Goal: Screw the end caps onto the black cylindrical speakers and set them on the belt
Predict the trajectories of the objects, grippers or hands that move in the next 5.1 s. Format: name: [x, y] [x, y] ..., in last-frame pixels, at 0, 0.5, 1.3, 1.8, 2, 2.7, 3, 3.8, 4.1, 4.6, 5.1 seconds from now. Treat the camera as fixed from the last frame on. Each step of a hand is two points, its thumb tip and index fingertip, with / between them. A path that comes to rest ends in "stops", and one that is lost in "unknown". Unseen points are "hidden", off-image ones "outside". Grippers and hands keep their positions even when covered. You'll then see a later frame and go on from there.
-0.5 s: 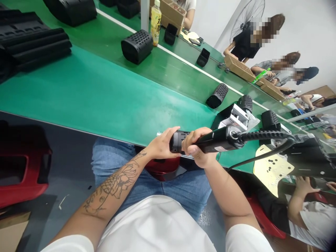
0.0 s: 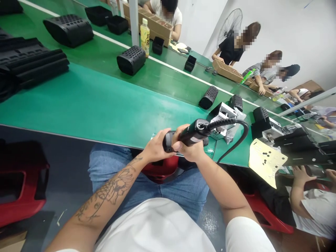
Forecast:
black electric screwdriver: [192, 134] [251, 112] [250, 132] [236, 129] [235, 131] [254, 116] [247, 117] [256, 128] [235, 132] [219, 133] [215, 136]
left hand: [175, 153]/[170, 129] [187, 178]/[201, 180] [188, 148]/[190, 127] [188, 148]/[190, 127] [187, 149]/[190, 127] [189, 152]/[191, 129] [184, 153]/[188, 130] [185, 152]/[188, 130] [183, 152]/[187, 130] stops
right hand: [174, 152]/[179, 140] [241, 106]/[239, 112] [237, 133]/[232, 128] [220, 128]/[222, 130] [217, 132]/[220, 134] [244, 109]/[243, 115] [236, 111]/[236, 118] [251, 124]/[243, 122] [233, 142]/[218, 130] [201, 139]/[202, 136] [194, 144]/[196, 142]

